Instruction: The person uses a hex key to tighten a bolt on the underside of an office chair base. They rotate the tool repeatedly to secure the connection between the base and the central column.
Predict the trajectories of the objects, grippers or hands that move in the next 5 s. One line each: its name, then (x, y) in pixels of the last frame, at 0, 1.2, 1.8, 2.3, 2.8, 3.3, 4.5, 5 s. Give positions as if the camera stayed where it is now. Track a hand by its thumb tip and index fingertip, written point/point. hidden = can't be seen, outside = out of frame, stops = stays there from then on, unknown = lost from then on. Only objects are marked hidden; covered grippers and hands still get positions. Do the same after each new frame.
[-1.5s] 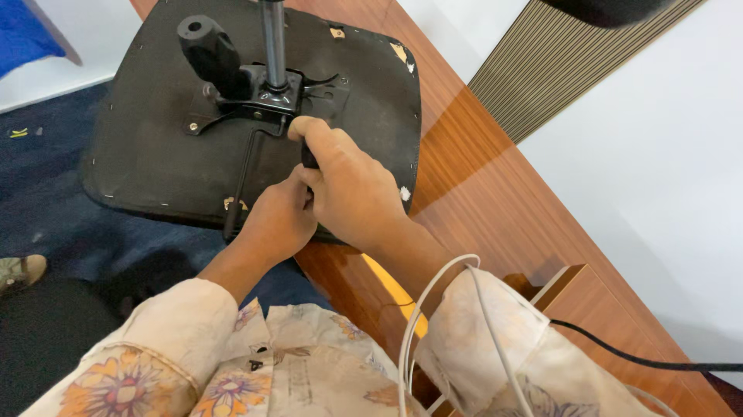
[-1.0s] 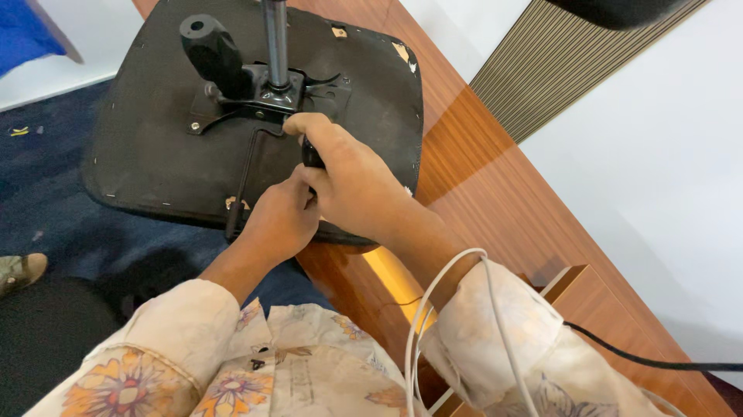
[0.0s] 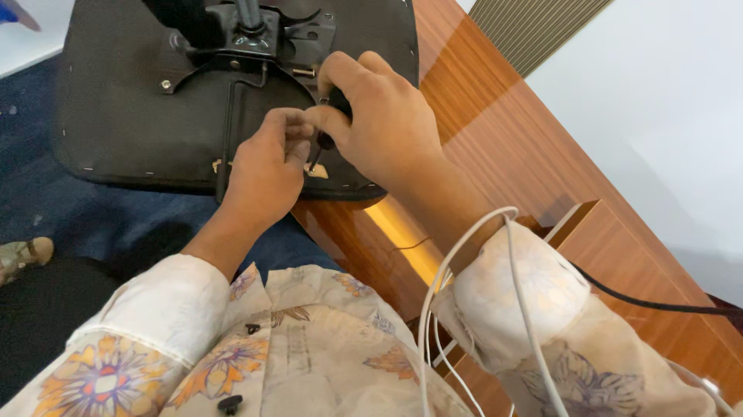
black-handled screwdriver: (334, 114) (366, 114) (335, 127) (323, 139) (315, 144) (313, 129) (311, 123) (300, 140)
left hand: (303, 146)/(300, 122) (319, 171)/(322, 146) (327, 171)/(314, 148) (328, 157)/(316, 142) (320, 160)/(316, 141) (311, 162)/(309, 154) (307, 152)/(307, 131) (312, 152)/(311, 127)
right hand: (322, 117)/(335, 91) (354, 118)/(366, 72) (336, 140)/(342, 104) (318, 146)/(319, 113) (313, 145)/(318, 104) (303, 139)/(303, 107) (304, 135)/(296, 101) (296, 153)/(309, 128)

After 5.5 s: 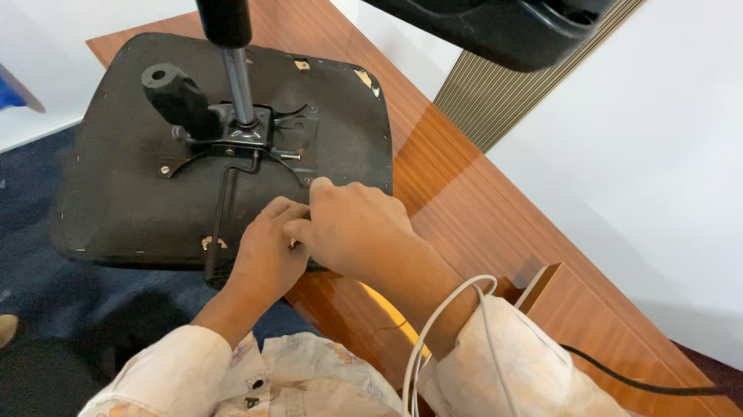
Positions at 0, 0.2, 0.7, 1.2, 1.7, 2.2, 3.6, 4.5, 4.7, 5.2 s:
black-handled screwdriver: (298, 223) (300, 228) (303, 231) (306, 233) (314, 233) (322, 234) (310, 237) (320, 225) (314, 222) (306, 227)
left hand: (304, 235)/(314, 220) (306, 232)/(309, 219) (308, 233)/(312, 225) (320, 249)/(312, 230) (327, 249)/(328, 225) (323, 243)/(328, 223) (323, 248)/(324, 229) (323, 238)/(321, 220) (318, 243)/(318, 220) (312, 242)/(314, 228)
right hand: (294, 229)/(327, 214) (320, 246)/(306, 207) (292, 219)/(317, 208) (303, 203)/(330, 206) (311, 225)/(339, 227) (315, 250)/(337, 230) (329, 247)/(333, 227) (322, 244)/(332, 217) (312, 229)/(332, 209) (309, 245)/(296, 215)

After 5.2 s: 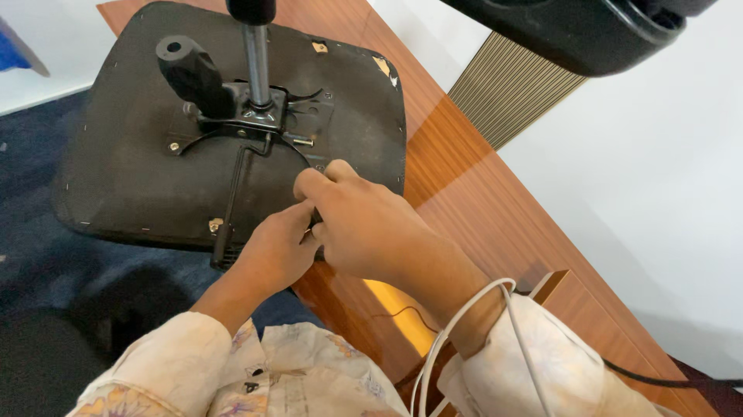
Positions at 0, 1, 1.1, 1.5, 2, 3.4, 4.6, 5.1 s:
black-handled screwdriver: (317, 215) (304, 221) (305, 222) (308, 225) hidden (310, 220) (312, 230) (317, 220)
left hand: (321, 231)/(323, 217) (318, 228)/(314, 215) (309, 224)/(307, 215) (317, 230)/(314, 226) (320, 234)/(319, 213) (320, 231)/(319, 215) (326, 238)/(323, 211) (327, 231)/(320, 204)
right hand: (322, 235)/(310, 202) (309, 222)/(309, 205) (282, 197)/(314, 197) (318, 237)/(305, 218) (307, 237)/(307, 207) (323, 228)/(328, 206) (315, 208)/(340, 203) (332, 233)/(332, 209)

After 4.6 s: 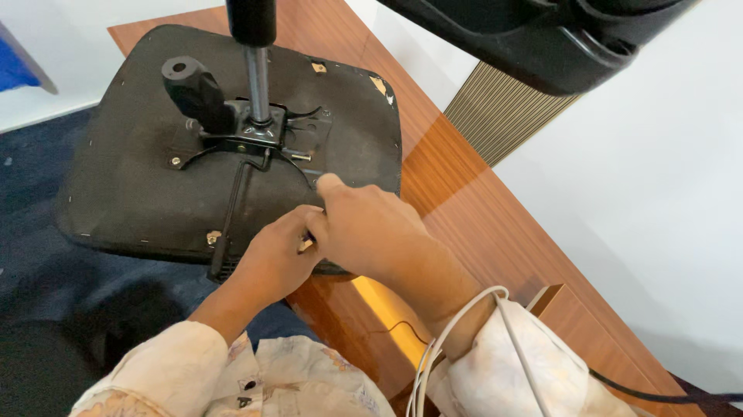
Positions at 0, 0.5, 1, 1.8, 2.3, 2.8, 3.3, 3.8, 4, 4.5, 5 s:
black-handled screwdriver: (311, 237) (317, 228) (311, 231) (309, 237) (321, 224) (320, 227) (326, 228) (340, 216) (327, 223) (316, 221) (311, 225)
right hand: (314, 215)/(338, 211) (330, 240)/(330, 217) (323, 249)/(323, 220) (314, 217)/(346, 213) (332, 244)/(341, 222) (320, 241)/(319, 212) (317, 243)/(329, 213) (327, 229)/(348, 221) (329, 228)/(327, 213) (319, 234)/(318, 209) (314, 237)/(315, 216)

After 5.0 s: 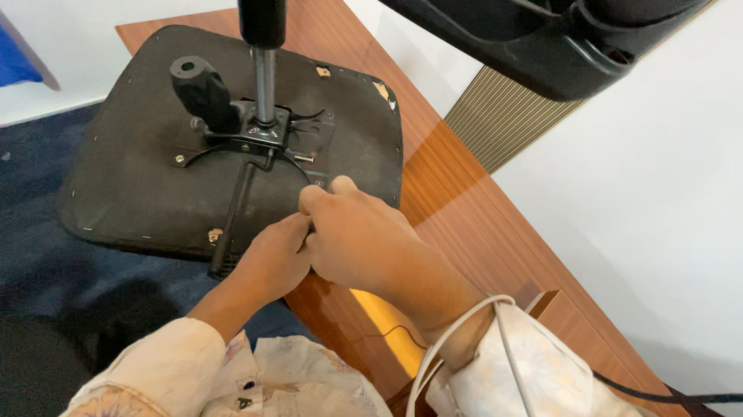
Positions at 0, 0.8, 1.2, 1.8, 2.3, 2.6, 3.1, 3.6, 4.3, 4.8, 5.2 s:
left hand: (316, 238)/(317, 232) (317, 246)/(320, 229) (325, 236)/(317, 210) (317, 241)/(319, 214) (316, 237)/(320, 222) (316, 238)/(320, 220) (317, 241)/(317, 234) (320, 249)/(324, 231) (314, 241)/(324, 224) (317, 245)/(321, 224) (318, 241)/(319, 220)
right hand: (315, 240)/(316, 220) (319, 254)/(320, 222) (322, 238)/(322, 207) (319, 241)/(318, 213) (304, 220)/(322, 199) (310, 231)/(322, 208) (302, 229)/(325, 201) (333, 257)/(319, 232) (315, 233)/(332, 213) (320, 250)/(324, 223) (322, 246)/(320, 219)

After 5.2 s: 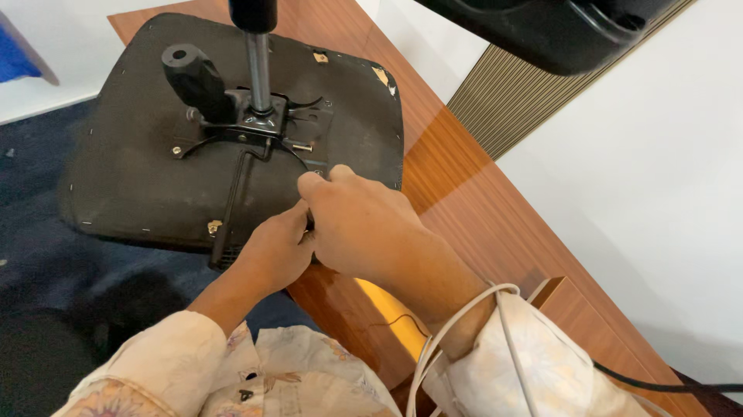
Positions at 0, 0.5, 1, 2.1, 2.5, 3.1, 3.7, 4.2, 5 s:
black-handled screwdriver: (310, 221) hidden hidden (318, 194) (307, 232) hidden hidden hidden hidden
left hand: (320, 231)/(321, 210) (318, 228)/(316, 207) (321, 224)/(320, 200) (317, 221)/(319, 206) (321, 229)/(317, 223) (316, 232)/(319, 227) (317, 235)/(319, 230) (320, 227)/(319, 221) (316, 234)/(309, 233)
right hand: (323, 236)/(320, 209) (309, 213)/(324, 199) (304, 210)/(311, 190) (314, 203)/(311, 177) (305, 204)/(331, 201) (318, 235)/(326, 226) (318, 243)/(302, 214) (312, 201)/(337, 206) (294, 205)/(318, 197)

